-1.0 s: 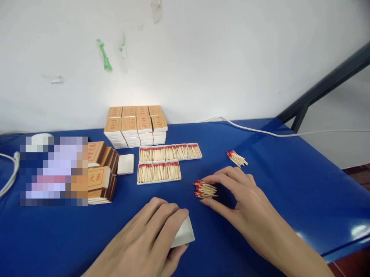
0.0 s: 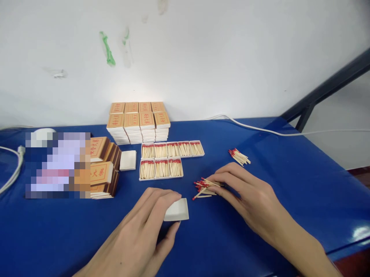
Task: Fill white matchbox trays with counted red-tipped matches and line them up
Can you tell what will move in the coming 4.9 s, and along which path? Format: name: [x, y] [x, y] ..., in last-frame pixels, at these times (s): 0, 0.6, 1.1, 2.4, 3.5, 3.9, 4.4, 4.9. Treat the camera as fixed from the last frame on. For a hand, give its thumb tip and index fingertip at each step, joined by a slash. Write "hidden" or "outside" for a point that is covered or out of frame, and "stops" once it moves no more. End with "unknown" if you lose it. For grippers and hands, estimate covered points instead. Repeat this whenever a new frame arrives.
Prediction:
bunch of red-tipped matches: [206, 187] [176, 208] [176, 212] [179, 206] [179, 209] stops
left hand: [170, 216]/[184, 200] [167, 217]/[177, 195] [169, 218]/[176, 195] [174, 220]/[194, 219] [174, 220]/[182, 212] [174, 217]/[182, 206] [173, 218]/[180, 201] [173, 217]/[178, 192]
right hand: [213, 184]/[208, 185] [191, 208]/[180, 218] [191, 214]/[177, 218] [191, 199]/[188, 205] [205, 191]/[206, 190] [210, 186]/[216, 189] [206, 184]/[210, 185] [209, 216]/[186, 215]

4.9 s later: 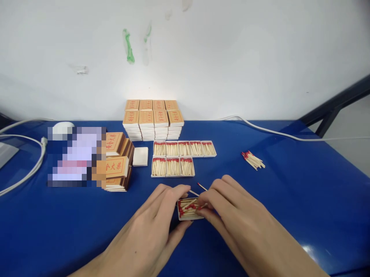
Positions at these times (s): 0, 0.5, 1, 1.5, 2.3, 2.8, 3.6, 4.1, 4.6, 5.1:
white matchbox tray: [190, 209] [190, 209] [190, 208] [189, 207] [191, 208] [191, 208] [194, 217] [191, 208] [191, 210] [188, 212]
bunch of red-tipped matches: [190, 208] [191, 208] [191, 208] [190, 206] [191, 209] [190, 209] [193, 218] [191, 209] [191, 210] [188, 212]
left hand: [184, 215]/[191, 190] [184, 215]/[191, 190] [186, 217]/[197, 212] [182, 216]/[203, 206] [186, 217]/[199, 211] [183, 218]/[196, 209] [187, 221]/[197, 226] [186, 217]/[196, 214] [183, 215]/[193, 202] [181, 217]/[192, 198]
right hand: [221, 217]/[197, 214] [201, 204]/[196, 216] [224, 192]/[230, 196] [230, 198]/[229, 200] [219, 210]/[212, 200] [221, 203]/[220, 205] [223, 207]/[215, 210] [230, 195]/[230, 187] [233, 199]/[230, 203] [203, 209]/[192, 207]

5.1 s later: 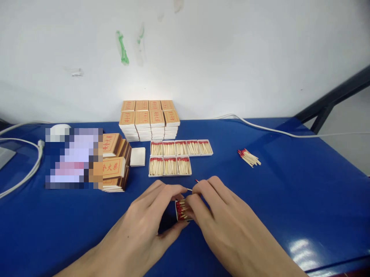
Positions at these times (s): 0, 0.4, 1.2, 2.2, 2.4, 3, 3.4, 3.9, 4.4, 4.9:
left hand: [178, 215]/[188, 197] [181, 214]/[193, 217] [184, 215]/[194, 211] [178, 215]/[187, 196] [176, 213]/[182, 209] [174, 216]/[202, 208] [176, 216]/[199, 206] [180, 212]/[187, 191] [178, 212]/[185, 185] [178, 212]/[185, 183]
right hand: [200, 207]/[188, 205] [209, 186]/[209, 185] [225, 194]/[222, 201] [203, 189]/[197, 191] [205, 190]/[201, 196] [219, 193]/[215, 197] [217, 192]/[213, 193] [201, 207]/[191, 221] [192, 212]/[177, 210] [200, 207]/[191, 217]

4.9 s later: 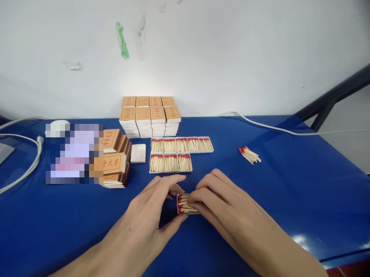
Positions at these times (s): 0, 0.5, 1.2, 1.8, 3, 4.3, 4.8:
white matchbox tray: [188, 204] [190, 205] [191, 198] [193, 194] [198, 164] stops
bunch of red-tipped matches: [187, 204] [190, 205] [191, 198] [193, 194] [198, 164] stops
left hand: [179, 208]/[186, 180] [180, 205]/[189, 181] [176, 203]/[188, 178] [173, 198]/[182, 175] [172, 200]/[180, 178] unknown
right hand: [201, 203]/[192, 213] [237, 173]/[233, 172] [197, 206]/[193, 197] [202, 206]/[194, 189] [202, 171]/[206, 161] unknown

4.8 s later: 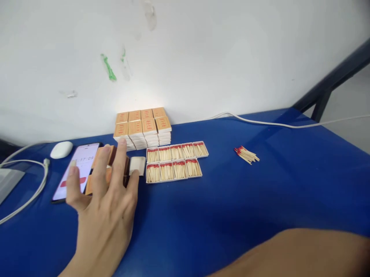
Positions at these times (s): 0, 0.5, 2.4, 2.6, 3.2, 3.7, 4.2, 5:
white matchbox tray: [137, 165] [182, 218] [188, 224] [187, 224] [199, 212] [199, 213] [200, 214] [194, 214]
bunch of red-tipped matches: [247, 155] [247, 155] [247, 155] [247, 155] [245, 154] [246, 154] [241, 155] [217, 185]
left hand: [126, 185]/[146, 173] [166, 227]/[177, 217] [175, 229]/[185, 227] [172, 233]/[188, 218] [186, 222]/[198, 206] [192, 227]/[194, 206] [193, 226]/[200, 208] [183, 223]/[194, 207]

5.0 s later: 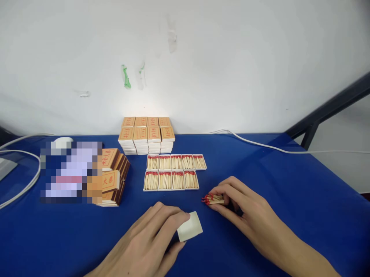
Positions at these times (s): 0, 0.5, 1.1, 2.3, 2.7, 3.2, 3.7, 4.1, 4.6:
bunch of red-tipped matches: [214, 199] [210, 200] [210, 200] [185, 226] [187, 227] [186, 228] [185, 227] stops
left hand: [178, 235]/[191, 221] [175, 233]/[192, 218] [175, 235]/[192, 218] [176, 235]/[188, 213] [179, 235]/[185, 210] stops
right hand: [213, 200]/[209, 199] [212, 203]/[206, 197] [214, 201]/[213, 205] [209, 229]/[192, 230] [203, 219]/[196, 226] [202, 214]/[196, 224] [213, 203]/[212, 202] [216, 202]/[213, 204] [200, 226]/[193, 228]

